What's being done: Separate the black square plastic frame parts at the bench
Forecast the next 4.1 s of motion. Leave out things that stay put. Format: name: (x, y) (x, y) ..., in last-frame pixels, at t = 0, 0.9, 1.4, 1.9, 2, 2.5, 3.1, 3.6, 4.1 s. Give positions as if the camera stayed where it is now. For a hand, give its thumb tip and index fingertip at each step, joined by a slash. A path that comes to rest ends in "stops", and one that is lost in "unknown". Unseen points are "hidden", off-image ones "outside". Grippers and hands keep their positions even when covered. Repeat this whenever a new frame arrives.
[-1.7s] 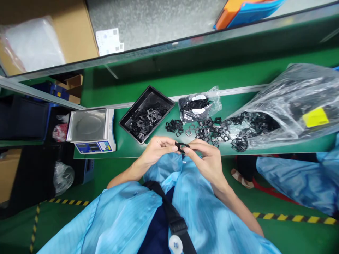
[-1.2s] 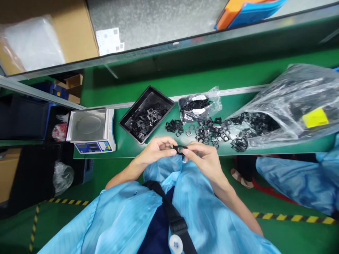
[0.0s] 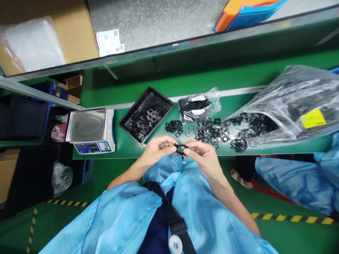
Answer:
black square plastic frame part: (181, 149) (180, 147) (177, 148) (160, 134) (146, 126) hidden hidden hidden hidden
black square plastic frame part: hidden hidden hidden hidden hidden hidden hidden (184, 136) (187, 146)
left hand: (177, 149)/(176, 146) (177, 145)/(176, 143) (179, 149)/(175, 145) (158, 134)/(158, 134) (148, 127)/(149, 126) (173, 129)/(176, 127) (174, 130)/(176, 127) (179, 140)/(180, 134) (186, 150)/(189, 142)
right hand: (183, 150)/(184, 148) (184, 150)/(184, 146) (179, 156)/(180, 147) (178, 146)/(177, 148) (181, 142)/(181, 143) (187, 137)/(188, 134) (186, 133)/(188, 137) (185, 136)/(184, 141) (191, 141)/(188, 148)

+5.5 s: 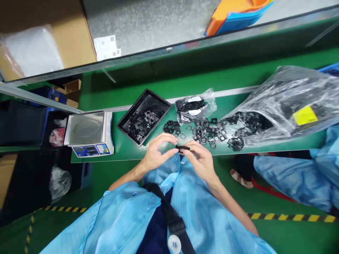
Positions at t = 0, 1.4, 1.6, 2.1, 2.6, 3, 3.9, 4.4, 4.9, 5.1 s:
left hand: (178, 149)/(177, 144) (178, 154)/(175, 152) (175, 149)/(181, 148) (176, 148)/(178, 147) (177, 150)/(178, 149) (179, 147)/(177, 145) (179, 149)/(179, 148) (177, 156)/(174, 152) (179, 148)/(180, 141) (180, 144)/(181, 142)
right hand: (183, 149)/(180, 154) (185, 150)/(185, 149) (187, 145)/(187, 145) (184, 150)/(183, 145) (184, 150)/(184, 151) (182, 148)/(183, 149) (182, 148)/(185, 152) (179, 149)/(183, 153) (180, 145)/(178, 146) (182, 143)/(183, 143)

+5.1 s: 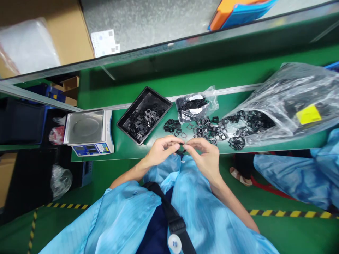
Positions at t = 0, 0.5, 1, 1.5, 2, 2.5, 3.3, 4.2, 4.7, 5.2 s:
left hand: (181, 145)/(182, 142) (180, 145)/(177, 142) (181, 147)/(177, 143) (179, 144)/(177, 143) (181, 153)/(179, 150) (179, 150)/(179, 147) (178, 144)/(178, 143) (183, 153)/(183, 148) (182, 152)/(180, 151) (180, 150)/(178, 150)
right hand: (183, 144)/(184, 143) (184, 144)/(185, 149) (186, 148)/(182, 151) (184, 144)/(184, 153) (183, 146)/(185, 155) (184, 147)/(183, 154) (183, 145)/(181, 149) (181, 148)/(180, 147) (181, 149)/(179, 149) (182, 149)/(180, 151)

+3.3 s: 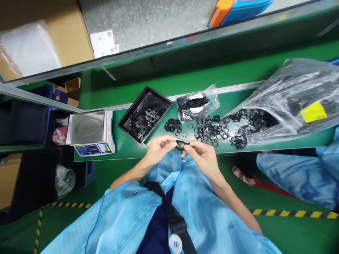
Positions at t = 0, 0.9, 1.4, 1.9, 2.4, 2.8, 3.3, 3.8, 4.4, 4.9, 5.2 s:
black square plastic frame part: (181, 145) (185, 149) (184, 149) (183, 149) (182, 149) (181, 149) (142, 128) hidden hidden hidden hidden
black square plastic frame part: hidden hidden hidden hidden hidden hidden hidden (185, 136) (190, 141) (184, 144) (185, 145)
left hand: (178, 144)/(178, 142) (183, 152)/(183, 148) (182, 151)/(180, 150) (180, 149)/(178, 149) (180, 149)/(178, 151) (176, 149)/(177, 149) (144, 125)/(143, 125) (175, 137)/(174, 137) (178, 138)/(178, 142) (181, 142)/(182, 141) (182, 142)/(184, 141)
right hand: (184, 144)/(181, 148) (182, 147)/(180, 147) (181, 148)/(179, 148) (183, 148)/(180, 151) (183, 148)/(178, 150) (182, 148)/(179, 148) (189, 144)/(186, 142) (186, 138)/(186, 137) (188, 138)/(189, 140) (186, 141)/(186, 146) (185, 145)/(185, 146)

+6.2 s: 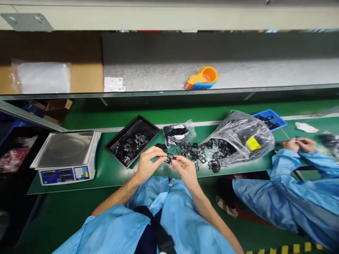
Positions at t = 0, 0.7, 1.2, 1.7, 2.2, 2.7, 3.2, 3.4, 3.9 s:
black square plastic frame part: (169, 159) (169, 160) (168, 161) (169, 162) (169, 162) (169, 163) (173, 160) (174, 160) (178, 163)
left hand: (166, 156)/(166, 156) (167, 156)/(167, 157) (166, 157)/(167, 157) (166, 160)/(168, 159) (165, 159)/(165, 158) (165, 159)/(165, 160) (170, 155)/(170, 155) (172, 156)/(172, 157) (170, 160)/(177, 161)
right hand: (170, 159)/(169, 157) (167, 166)/(168, 163) (167, 167)/(167, 163) (168, 163)/(166, 164) (171, 163)/(167, 164) (172, 163)/(169, 168) (177, 160)/(174, 169) (177, 160)/(175, 167) (180, 160)/(177, 166)

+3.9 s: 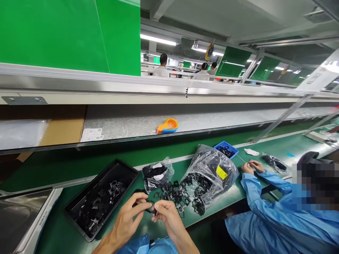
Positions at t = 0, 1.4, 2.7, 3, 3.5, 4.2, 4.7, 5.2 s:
black square plastic frame part: (151, 207) (153, 205) (148, 205) (148, 204) (147, 204) (145, 207) (143, 206) (148, 207)
left hand: (143, 206)/(151, 206) (147, 204)/(148, 203) (146, 204)/(144, 203) (147, 202)/(143, 204) (145, 206)/(142, 204) (144, 211)/(142, 210) (142, 207)/(139, 205) (142, 211)/(145, 208)
right hand: (153, 203)/(151, 212) (156, 204)/(155, 202) (151, 207)/(152, 203) (151, 205)/(151, 204) (150, 202)/(151, 203) (145, 203)/(150, 206) (145, 203)/(149, 205) (151, 205)/(146, 202)

